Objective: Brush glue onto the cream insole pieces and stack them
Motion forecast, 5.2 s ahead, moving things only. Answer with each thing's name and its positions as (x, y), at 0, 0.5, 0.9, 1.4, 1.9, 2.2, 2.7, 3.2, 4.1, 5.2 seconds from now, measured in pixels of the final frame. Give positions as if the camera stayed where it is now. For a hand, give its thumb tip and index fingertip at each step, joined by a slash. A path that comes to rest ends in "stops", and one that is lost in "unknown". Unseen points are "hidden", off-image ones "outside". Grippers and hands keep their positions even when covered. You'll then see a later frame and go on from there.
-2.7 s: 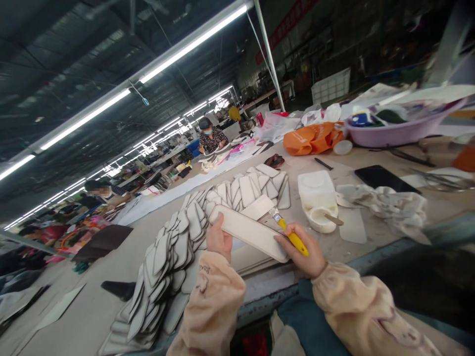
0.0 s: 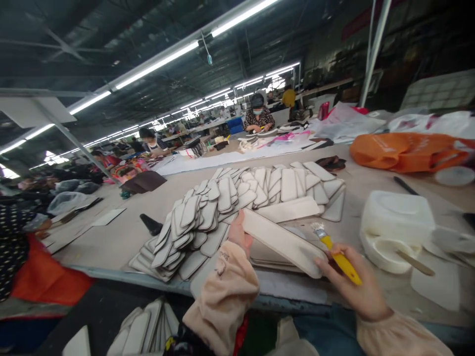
yellow-handled glue brush: (340, 259) (331, 260) (351, 253) (336, 253) (280, 242) (277, 242) (349, 250) (274, 249) (331, 273) (403, 266)
dark-edged cream insole piece: (283, 243) (275, 243) (207, 196) (206, 202) stops
left hand: (241, 209)/(247, 211) (262, 238)/(260, 235) (213, 192)/(215, 196) (254, 263)/(259, 257) (253, 262)/(257, 258) (252, 262)/(257, 259) (253, 263)/(257, 259) (253, 263)/(256, 260) (254, 263)/(257, 260) (253, 259)/(254, 257)
right hand: (318, 261)/(331, 255) (314, 263)/(325, 256) (337, 247)/(342, 249) (342, 247)/(325, 247) (277, 235)/(274, 240) (278, 236)/(275, 247) (338, 241)/(337, 248) (272, 240)/(270, 247) (323, 266)/(318, 260) (395, 256)/(383, 252)

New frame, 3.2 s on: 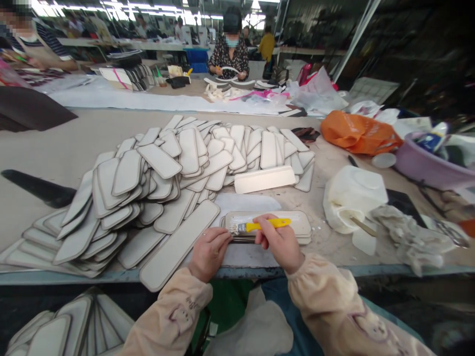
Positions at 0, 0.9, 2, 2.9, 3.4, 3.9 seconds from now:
yellow-handled glue brush: (261, 225) (313, 244) (381, 237) (392, 238) (384, 236) (376, 228)
thin cream insole strip: (264, 179) (264, 179) (264, 179) (262, 176) (266, 178) (281, 195)
left hand: (229, 239)/(233, 236) (230, 239)/(234, 235) (231, 236)/(232, 233) (239, 180)/(233, 180) (240, 178)/(236, 177) (245, 195)/(243, 193)
right hand: (260, 216)/(254, 223) (307, 239)/(301, 232) (380, 230)/(363, 225) (396, 233)/(374, 227) (385, 234)/(367, 227) (357, 234)/(359, 224)

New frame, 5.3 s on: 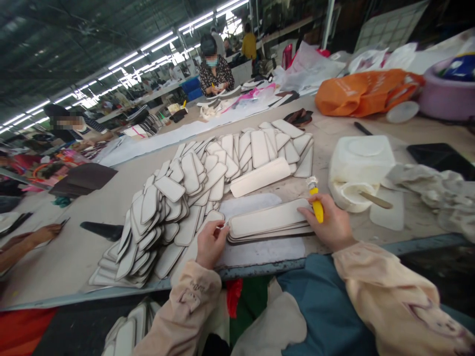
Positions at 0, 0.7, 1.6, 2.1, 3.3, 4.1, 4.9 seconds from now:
yellow-handled glue brush: (316, 203) (315, 204) (316, 202) (313, 203) (314, 204) (295, 219) (309, 215)
left hand: (227, 227)/(225, 223) (233, 234)/(232, 227) (232, 234)/(232, 228) (231, 233)/(231, 226) (232, 233)/(233, 229) (233, 233)/(232, 229) (231, 223)/(227, 220)
right hand: (303, 207)/(309, 201) (301, 209)/(308, 202) (303, 208)/(308, 201) (301, 209)/(306, 203) (300, 210)/(305, 204) (291, 225)/(289, 223) (306, 219)/(301, 213)

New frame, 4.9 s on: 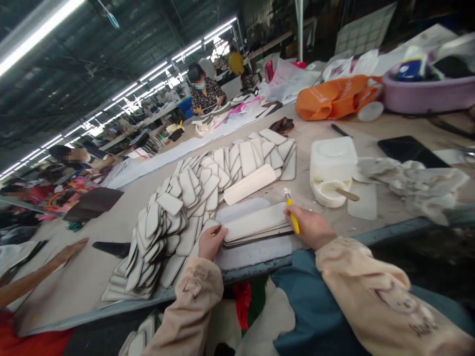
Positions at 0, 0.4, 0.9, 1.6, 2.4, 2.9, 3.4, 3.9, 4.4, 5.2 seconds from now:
yellow-handled glue brush: (292, 215) (303, 205) (308, 209) (306, 215) (302, 220) (300, 223) (300, 220) (300, 217) (247, 220) (294, 214)
dark-edged cream insole piece: hidden (253, 224) (250, 215) (259, 217) (256, 220) (251, 217) (193, 197) (176, 196) stops
thin cream insole strip: (256, 221) (253, 221) (250, 214) (259, 217) (256, 220) (251, 217) (193, 197) (176, 196) stops
left hand: (225, 230)/(221, 227) (224, 224)/(218, 222) (215, 202)/(211, 203) (223, 200)/(225, 197) (250, 221)/(244, 217) (240, 220)/(235, 214) (184, 198)/(181, 193) (225, 230)/(225, 225) (228, 243)/(230, 240) (228, 243)/(229, 240)
right hand: (290, 219)/(286, 214) (292, 212)/(294, 204) (292, 212)/(300, 210) (289, 217)/(298, 217) (284, 224)/(293, 219) (282, 228)/(292, 222) unknown

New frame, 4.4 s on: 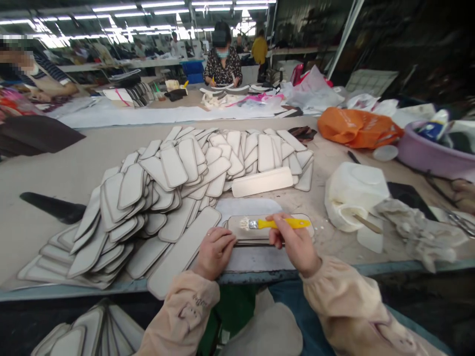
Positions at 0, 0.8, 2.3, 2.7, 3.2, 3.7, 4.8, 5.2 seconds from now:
yellow-handled glue brush: (276, 223) (329, 231) (267, 239) (265, 235) (260, 230) (336, 231) (391, 266) (396, 275)
left hand: (234, 241)/(238, 238) (233, 240)/(236, 238) (232, 242)/(236, 240) (233, 243)/(236, 239) (233, 243)/(237, 240) (233, 243)/(237, 240) (234, 194)/(230, 189) (237, 189)/(235, 186)
right hand: (278, 215)/(269, 221) (318, 224)/(318, 225) (264, 234)/(258, 235) (264, 227)/(261, 234) (262, 226)/(256, 229) (329, 225)/(322, 225) (386, 258)/(367, 248) (392, 270)/(375, 258)

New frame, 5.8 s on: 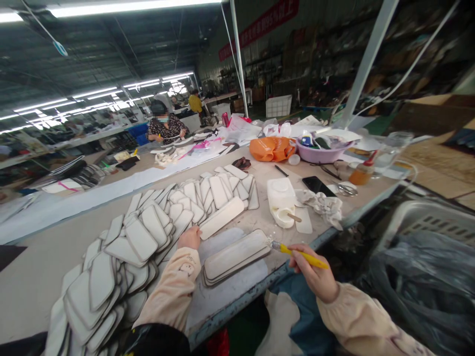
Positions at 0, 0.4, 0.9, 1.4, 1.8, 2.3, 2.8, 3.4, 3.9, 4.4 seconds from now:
yellow-handled glue brush: (298, 254) (303, 252) (276, 229) (264, 232) (265, 233) (263, 233) (264, 231) stops
thin cream insole strip: (222, 218) (222, 219) (236, 250) stops
left hand: (200, 231)/(200, 232) (195, 233)/(196, 232) (201, 266)/(203, 267) (209, 260)/(206, 259) (199, 270)/(200, 266) (213, 285)/(214, 274) stops
right hand: (295, 254)/(289, 251) (296, 253)/(290, 245) (265, 235)/(271, 228) (257, 238)/(260, 232) (258, 239)/(261, 233) (258, 239)/(259, 233) (260, 238)/(259, 232) stops

